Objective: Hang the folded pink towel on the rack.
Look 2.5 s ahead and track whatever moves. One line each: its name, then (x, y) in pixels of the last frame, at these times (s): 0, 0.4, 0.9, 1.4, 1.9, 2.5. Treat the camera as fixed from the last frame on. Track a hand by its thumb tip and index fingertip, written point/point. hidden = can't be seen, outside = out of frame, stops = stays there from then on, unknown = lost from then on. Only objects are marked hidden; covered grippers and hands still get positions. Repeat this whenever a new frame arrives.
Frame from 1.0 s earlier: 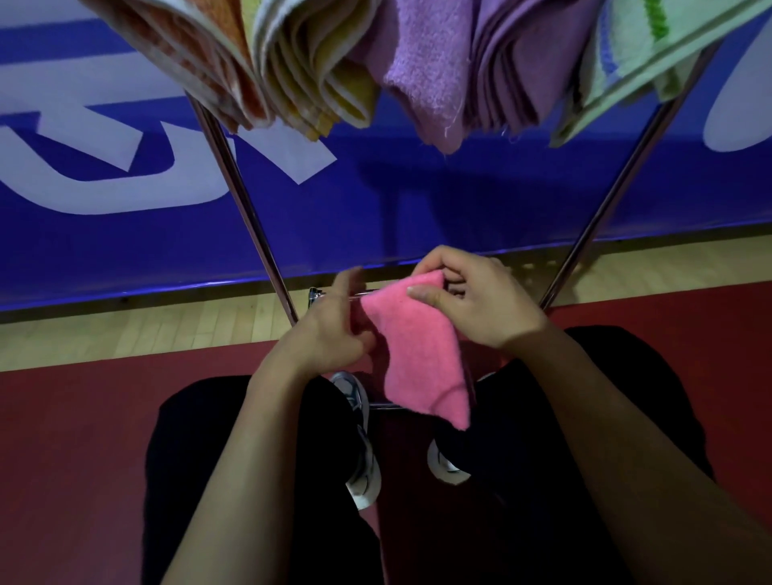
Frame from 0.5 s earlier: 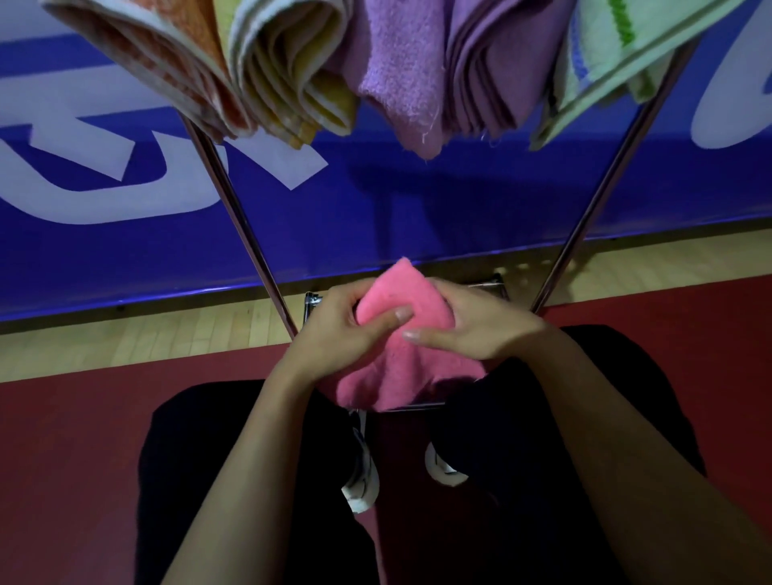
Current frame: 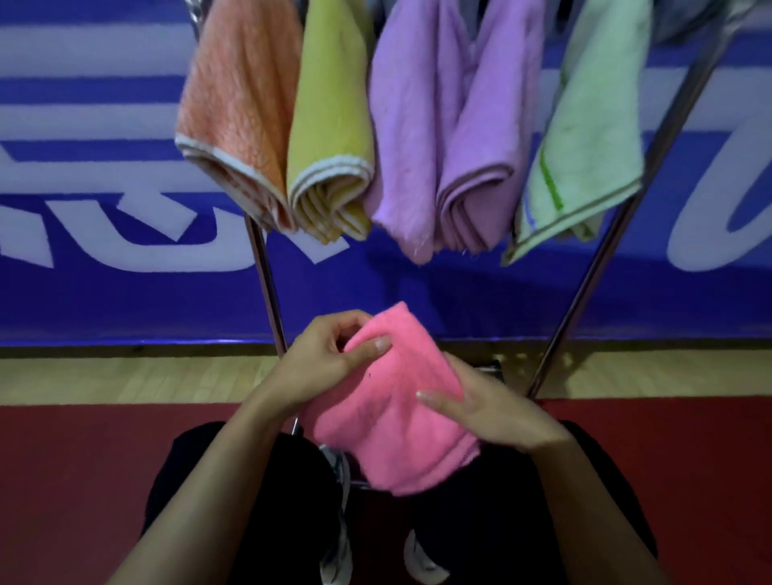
pink towel: (396, 404) (491, 367) (566, 332) (690, 257) (754, 173) (691, 114)
left hand: (387, 341)/(381, 347) (513, 278)/(505, 286) (621, 213)/(604, 221) outside outside/(728, 35) outside
right hand: (414, 391)/(410, 354) (586, 338)/(535, 364) (702, 291)/(647, 337) outside outside outside

